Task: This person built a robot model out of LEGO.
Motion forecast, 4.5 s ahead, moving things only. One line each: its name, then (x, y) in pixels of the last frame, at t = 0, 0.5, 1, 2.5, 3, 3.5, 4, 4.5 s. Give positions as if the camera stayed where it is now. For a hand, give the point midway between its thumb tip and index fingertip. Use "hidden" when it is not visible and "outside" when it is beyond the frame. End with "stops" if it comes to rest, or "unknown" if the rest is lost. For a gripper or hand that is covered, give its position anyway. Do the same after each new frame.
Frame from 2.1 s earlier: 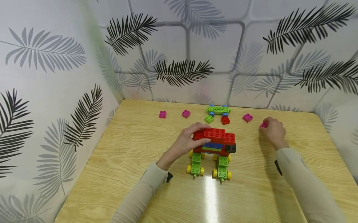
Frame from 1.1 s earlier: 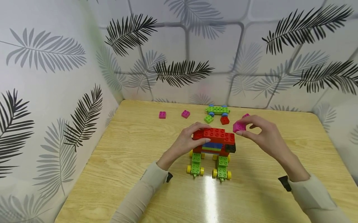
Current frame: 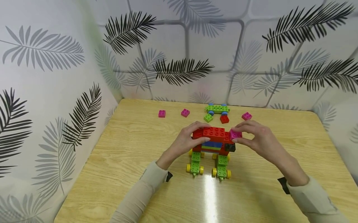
pink square brick: (247, 116) (247, 116) (247, 116) (247, 116) (246, 115) (247, 121) (241, 122) (248, 126)
right hand: (230, 135) (229, 135) (228, 136) (241, 113) (240, 115) (241, 121) (236, 121) (242, 126)

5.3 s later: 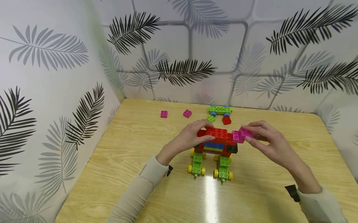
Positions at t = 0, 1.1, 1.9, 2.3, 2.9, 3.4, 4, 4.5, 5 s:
right hand: (240, 133) (238, 131) (233, 130) (212, 133) stops

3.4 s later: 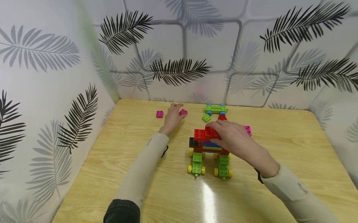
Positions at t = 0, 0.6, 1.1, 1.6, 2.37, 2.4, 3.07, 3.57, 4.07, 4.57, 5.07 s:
pink square brick: (183, 113) (184, 113) (183, 113) (182, 113) (188, 125) (188, 126) (190, 130) (194, 132) stops
left hand: (185, 110) (187, 111) (185, 111) (184, 112) (189, 123) (189, 124) (192, 129) (195, 131) stops

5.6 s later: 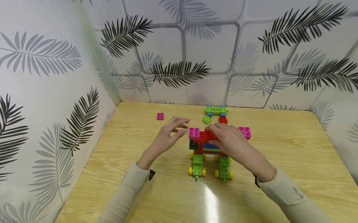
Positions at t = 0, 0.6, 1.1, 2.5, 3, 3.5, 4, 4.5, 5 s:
pink square brick: (160, 116) (160, 116) (161, 116) (179, 121) (186, 130) (189, 130) stops
left hand: (188, 124) (162, 111) (165, 114) (181, 120) (189, 130) (192, 129) stops

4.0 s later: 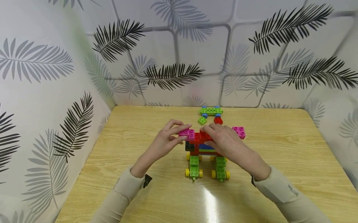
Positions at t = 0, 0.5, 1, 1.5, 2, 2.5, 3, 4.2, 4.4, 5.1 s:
left hand: (189, 131) (189, 130) (189, 130) (190, 130) (193, 131) (195, 134) (197, 134) stops
right hand: (201, 136) (202, 136) (202, 136) (201, 136) (202, 136) (202, 136) (208, 128) (221, 117) (218, 118) (215, 121)

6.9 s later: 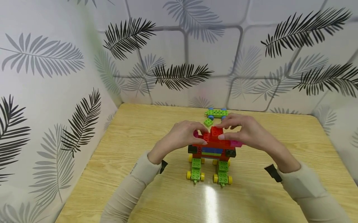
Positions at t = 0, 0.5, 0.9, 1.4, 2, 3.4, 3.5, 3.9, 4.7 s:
small red brick: (216, 132) (215, 134) (215, 135) (215, 135) (214, 135) (211, 138) stops
right hand: (216, 132) (214, 134) (213, 136) (213, 137) (212, 136) (204, 121) (204, 121) (205, 122) (212, 118)

